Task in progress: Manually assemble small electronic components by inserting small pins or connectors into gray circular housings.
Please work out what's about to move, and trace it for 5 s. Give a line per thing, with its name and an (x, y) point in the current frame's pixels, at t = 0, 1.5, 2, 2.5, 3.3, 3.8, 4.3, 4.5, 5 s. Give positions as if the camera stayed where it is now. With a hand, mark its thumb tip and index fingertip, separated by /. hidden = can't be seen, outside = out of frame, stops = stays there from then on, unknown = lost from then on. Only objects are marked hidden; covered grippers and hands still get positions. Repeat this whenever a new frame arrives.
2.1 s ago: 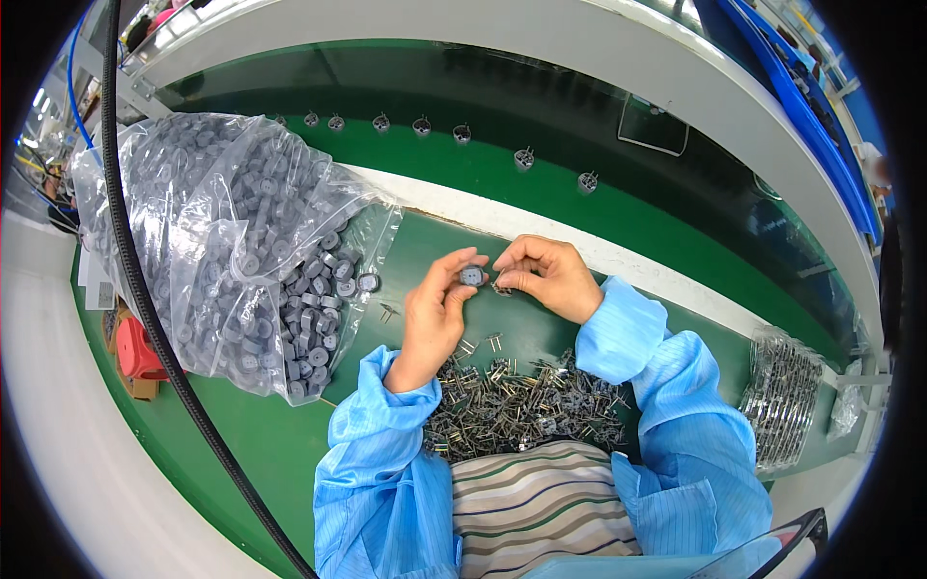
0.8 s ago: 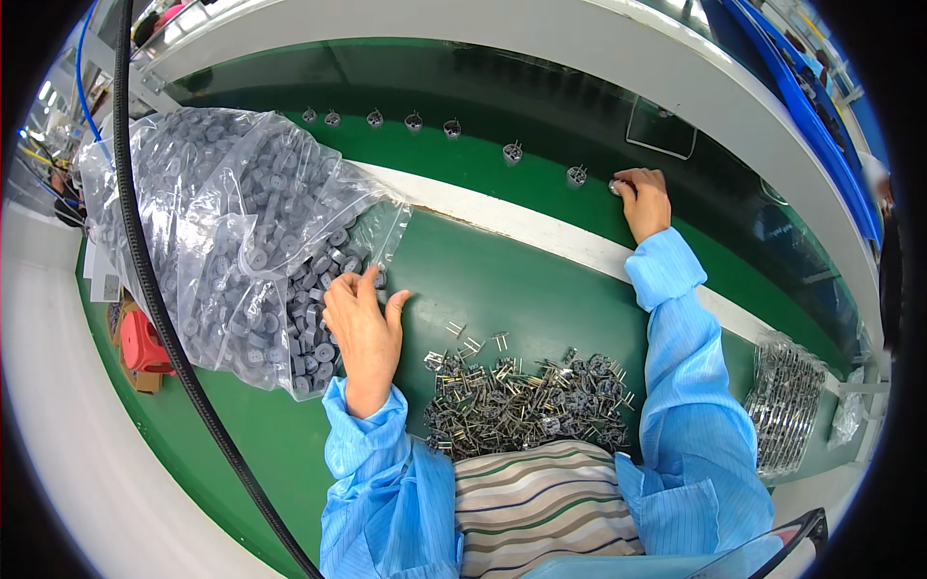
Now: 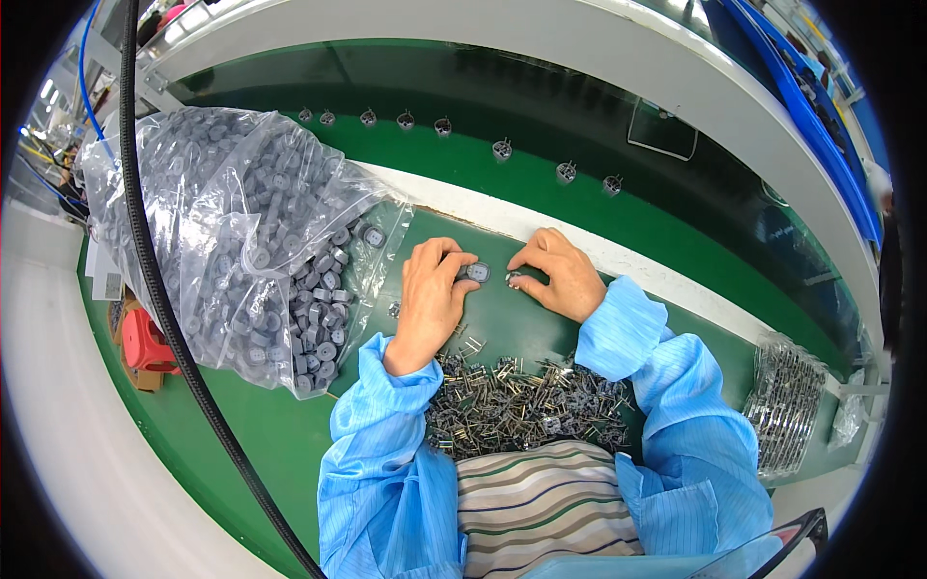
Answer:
gray circular housing: (477, 272) (490, 290) (561, 210) (550, 160) stops
metal pin connector: (513, 278) (507, 284) (561, 207) (550, 156) stops
gray circular housing: hidden hidden (467, 284) (431, 252) (469, 265) (484, 277) (491, 296) stops
metal pin connector: hidden hidden hidden hidden (505, 281) (508, 284) (495, 294) stops
left hand: (471, 285)/(472, 256) (505, 298)/(503, 275) (486, 283)/(493, 270) (424, 251)/(434, 231) (479, 278)/(474, 244) (479, 273)/(494, 258) (480, 272)/(500, 295) (488, 277)/(501, 303) (484, 275)/(497, 280)
right hand: (521, 280)/(518, 263) (509, 287)/(516, 273) (566, 212)/(564, 207) (486, 320)/(475, 304) (506, 280)/(509, 273) (506, 282)/(510, 276) (505, 297)/(509, 284) (503, 306)/(508, 294) (500, 302)/(498, 282)

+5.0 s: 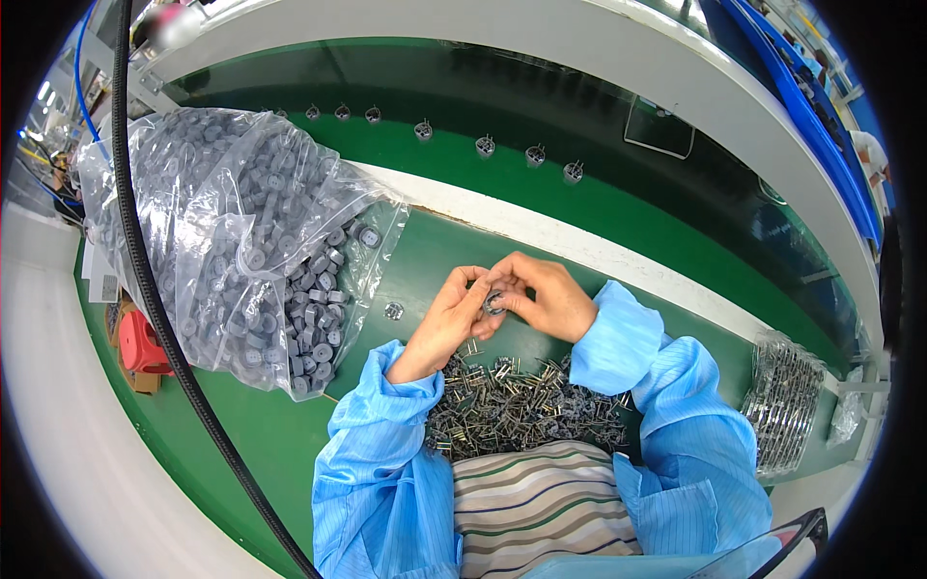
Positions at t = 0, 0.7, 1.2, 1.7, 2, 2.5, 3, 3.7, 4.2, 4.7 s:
gray circular housing: (492, 303) (566, 225) (613, 171) stops
metal pin connector: (495, 301) (567, 222) (613, 168) stops
gray circular housing: hidden hidden hidden hidden hidden (478, 279) (508, 224) (496, 250) (484, 272) (488, 284)
left hand: (483, 275)/(496, 280) (392, 236)/(364, 200) (389, 246)/(387, 225) (409, 276)/(403, 260) (395, 231)/(384, 217) (475, 292)/(475, 275) (470, 267)/(482, 232) (503, 248)/(513, 229) (489, 281)/(481, 256) (493, 295)/(495, 270)
right hand: (498, 302)/(496, 282) (578, 202)/(574, 189) (495, 339)/(492, 330) (510, 299)/(510, 288) (503, 298)/(506, 287) (506, 290)/(513, 280) (509, 291)/(513, 281) (506, 290)/(511, 281) (505, 293)/(512, 281) (504, 296)/(508, 288)

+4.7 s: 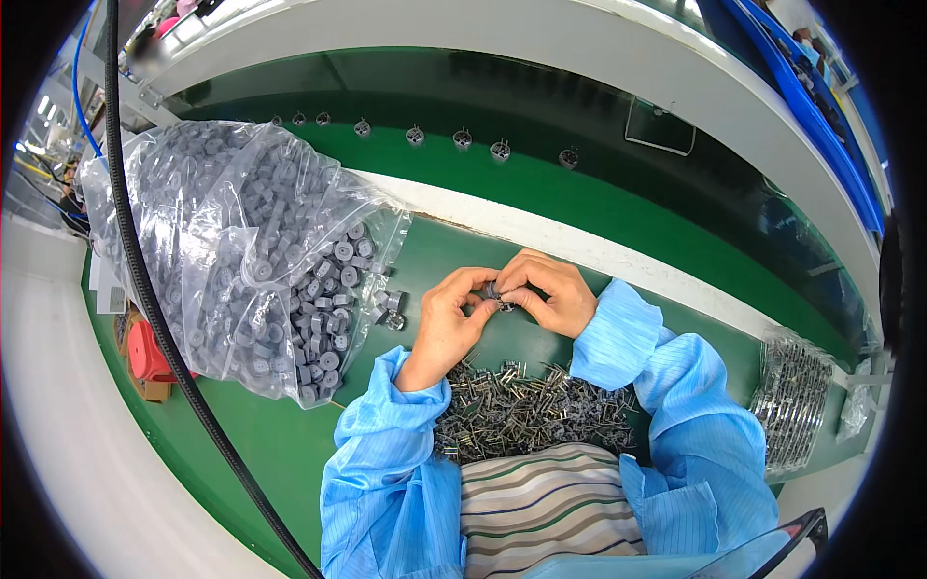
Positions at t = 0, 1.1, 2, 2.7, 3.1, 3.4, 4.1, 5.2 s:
gray circular housing: (490, 291) (542, 239) (594, 178) stops
metal pin connector: (503, 303) (541, 236) (594, 174) stops
gray circular housing: hidden hidden (494, 271) (477, 281) (480, 275) (465, 263) (489, 289) (502, 303)
metal pin connector: hidden hidden hidden hidden (523, 273) (518, 267) (503, 312) (504, 298)
gray circular housing: hidden hidden hidden (466, 292) (511, 349) stops
left hand: (497, 300)/(498, 275) (460, 301)/(444, 263) (492, 282)/(496, 263) (478, 285)/(483, 271) (485, 275)/(478, 264) (475, 267)/(476, 243) (487, 278)/(494, 265) (512, 311)/(498, 257)
right hand: (508, 300)/(511, 293) (549, 228)/(545, 220) (487, 389)/(489, 379) (519, 280)/(520, 270) (521, 285)/(520, 273) (527, 285)/(523, 275) (513, 301)/(510, 293) (510, 293)/(520, 284)

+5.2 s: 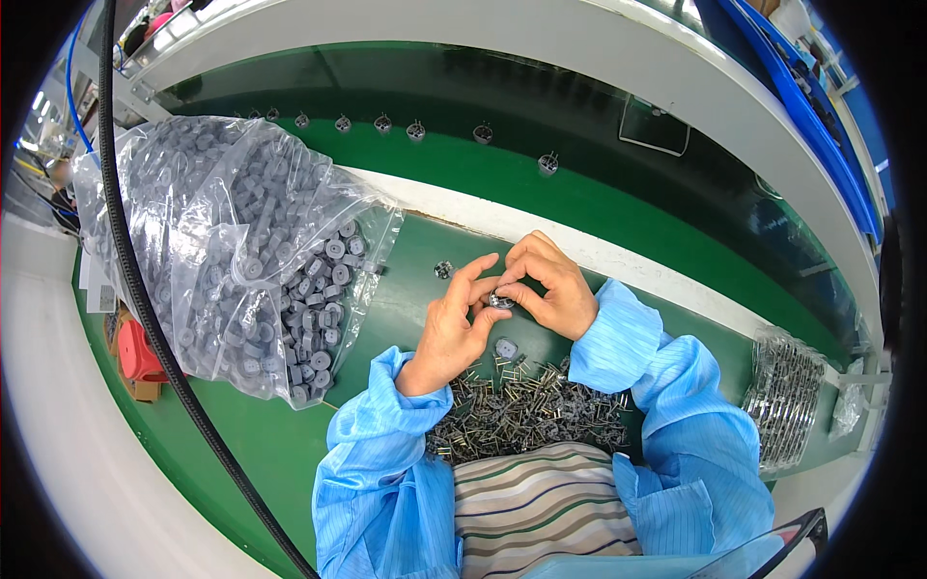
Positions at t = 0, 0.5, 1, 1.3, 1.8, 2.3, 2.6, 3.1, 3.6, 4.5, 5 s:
gray circular housing: (498, 303) (538, 243) (590, 183) stops
metal pin connector: (500, 298) (538, 240) (590, 178) stops
gray circular housing: (505, 349) (505, 349) (505, 349) (505, 349) (505, 349) (505, 349) (505, 349) (505, 349) (505, 349) (484, 344) (482, 346)
gray circular housing: hidden (455, 276) (464, 279) (480, 282) (481, 288) (462, 266) (478, 279) (491, 295) (573, 200) (556, 194) (556, 194)
metal pin connector: (443, 269) hidden hidden hidden hidden (514, 276) (516, 277) (494, 292) (573, 197) (556, 190) (556, 190)
left hand: (503, 310)/(490, 256) (485, 288)/(473, 249) (466, 291)/(461, 267) (473, 287)/(475, 269) (499, 298)/(493, 279) (474, 280)/(473, 260) (481, 289)/(478, 256) (497, 304)/(489, 264) (449, 273)/(438, 239) (416, 267)/(418, 249) (477, 262)/(485, 230)
right hand: (502, 292)/(512, 283) (535, 235)/(529, 227) (529, 303)/(523, 284) (491, 311)/(489, 277) (494, 301)/(498, 291) (526, 275)/(525, 269) (517, 273)/(524, 264) (505, 291)/(511, 280) (579, 195)/(578, 187) (493, 347)/(489, 333) (489, 351)/(479, 330)

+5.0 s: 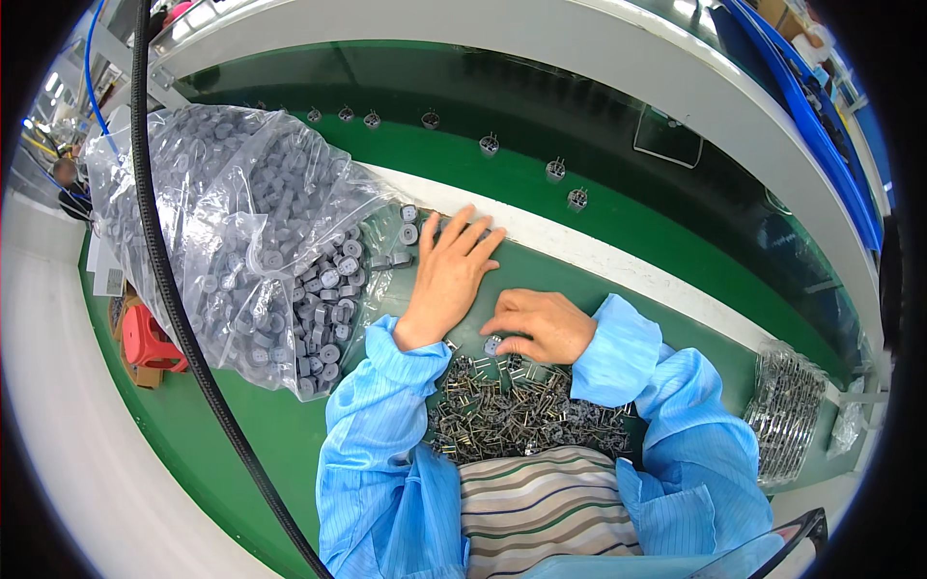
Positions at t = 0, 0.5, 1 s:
gray circular housing: (494, 345) (502, 309) (498, 285)
gray circular housing: (471, 238) (472, 250) (473, 261)
left hand: (490, 263)/(501, 232) (471, 275)/(479, 250) (475, 271)/(482, 245)
right hand: (499, 351)/(490, 330) (516, 304)/(514, 291) (497, 325)/(500, 312)

